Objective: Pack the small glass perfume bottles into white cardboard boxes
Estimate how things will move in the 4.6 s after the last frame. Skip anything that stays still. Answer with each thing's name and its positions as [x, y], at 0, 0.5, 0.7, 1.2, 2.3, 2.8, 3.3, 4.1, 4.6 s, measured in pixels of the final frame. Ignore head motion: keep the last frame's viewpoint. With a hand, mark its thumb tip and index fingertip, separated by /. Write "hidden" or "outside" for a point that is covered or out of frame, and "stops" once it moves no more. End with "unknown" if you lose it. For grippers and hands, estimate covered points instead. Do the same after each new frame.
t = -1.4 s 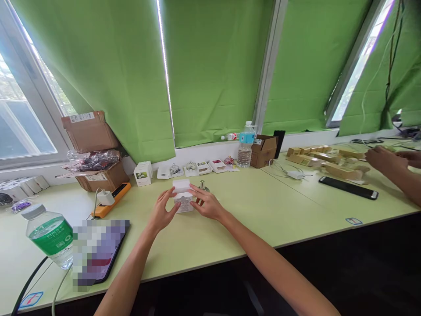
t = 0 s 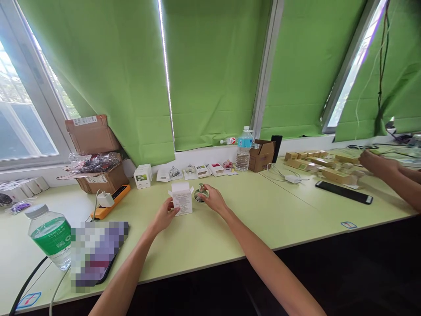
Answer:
small white cardboard box: [182, 201] [177, 196] [175, 195] [178, 196] [183, 200] stops
left hand: [180, 208]/[180, 201] [175, 205]/[173, 198] [174, 206]/[172, 199] [174, 206]/[173, 199] [178, 210]/[177, 201] [179, 211]/[177, 203] [181, 212]/[176, 208] stops

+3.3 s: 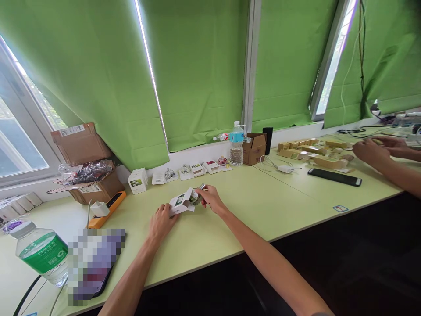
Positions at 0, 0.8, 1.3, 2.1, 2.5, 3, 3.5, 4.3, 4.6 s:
right hand: [196, 190]/[199, 191] [195, 192]/[197, 192] [193, 193]/[194, 195] [191, 198]/[191, 201] [188, 204]/[188, 204] [188, 202]/[188, 199] [186, 205]/[187, 202] stops

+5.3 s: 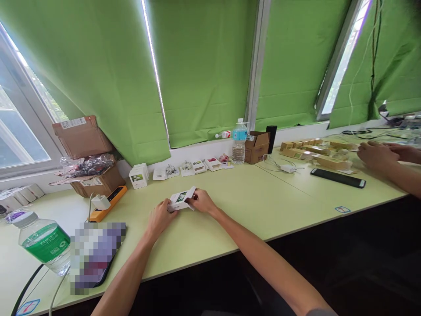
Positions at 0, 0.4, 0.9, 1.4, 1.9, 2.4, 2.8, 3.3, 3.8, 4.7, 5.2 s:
left hand: [176, 211]/[173, 204] [173, 209]/[173, 200] [178, 210]/[179, 208] [178, 205]/[179, 200] [175, 197]/[180, 197] [176, 192]/[183, 197] [177, 194]/[185, 198] [178, 194]/[184, 199] [179, 195]/[185, 200] [178, 196]/[185, 197] [178, 196]/[183, 197]
right hand: [187, 199]/[186, 199] [194, 189]/[192, 194] [196, 194]/[190, 188] [188, 201]/[187, 198] [187, 195]/[185, 198] unknown

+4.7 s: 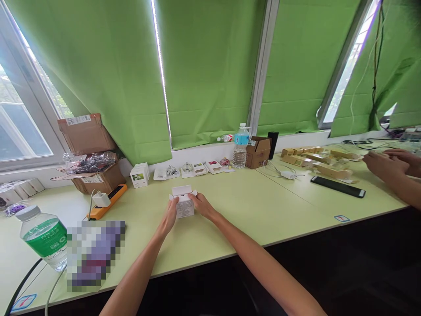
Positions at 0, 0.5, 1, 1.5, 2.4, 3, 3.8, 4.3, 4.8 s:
left hand: [179, 197]/[186, 199] [178, 197]/[184, 199] [179, 197]/[183, 199] [179, 197]/[185, 200] [175, 192]/[183, 193] [171, 192]/[183, 191] [171, 192]/[183, 191] [172, 193]/[183, 191] [176, 194]/[184, 194]
right hand: [190, 195]/[188, 204] [190, 195]/[187, 202] [189, 195]/[188, 204] [190, 195]/[190, 204] [196, 186]/[186, 196] [194, 187]/[184, 194] [189, 193]/[187, 202] stops

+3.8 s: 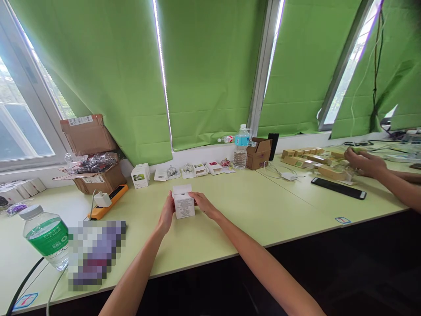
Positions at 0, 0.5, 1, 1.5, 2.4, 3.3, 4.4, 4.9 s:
left hand: [171, 193]/[184, 192] [172, 193]/[184, 192] [176, 194]/[185, 194] [178, 196]/[182, 199] stops
right hand: [190, 193]/[188, 202] [191, 193]/[188, 203] [190, 192]/[187, 203] [190, 193]/[188, 203] [190, 194]/[189, 202] [190, 194]/[190, 200] [192, 194]/[188, 191] [190, 195]/[187, 192]

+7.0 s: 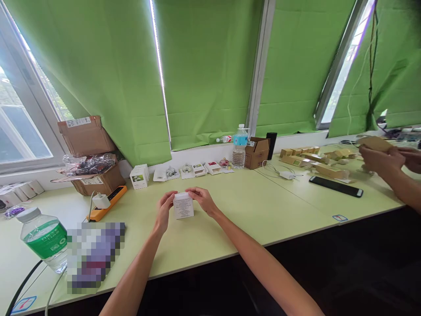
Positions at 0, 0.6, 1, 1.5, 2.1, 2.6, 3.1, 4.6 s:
right hand: [190, 194]/[186, 192] [190, 194]/[186, 193] [190, 194]/[186, 193] [190, 196]/[186, 193] [189, 195]/[186, 193] [189, 195]/[185, 193] [189, 195]/[185, 192] [186, 202]/[185, 194]

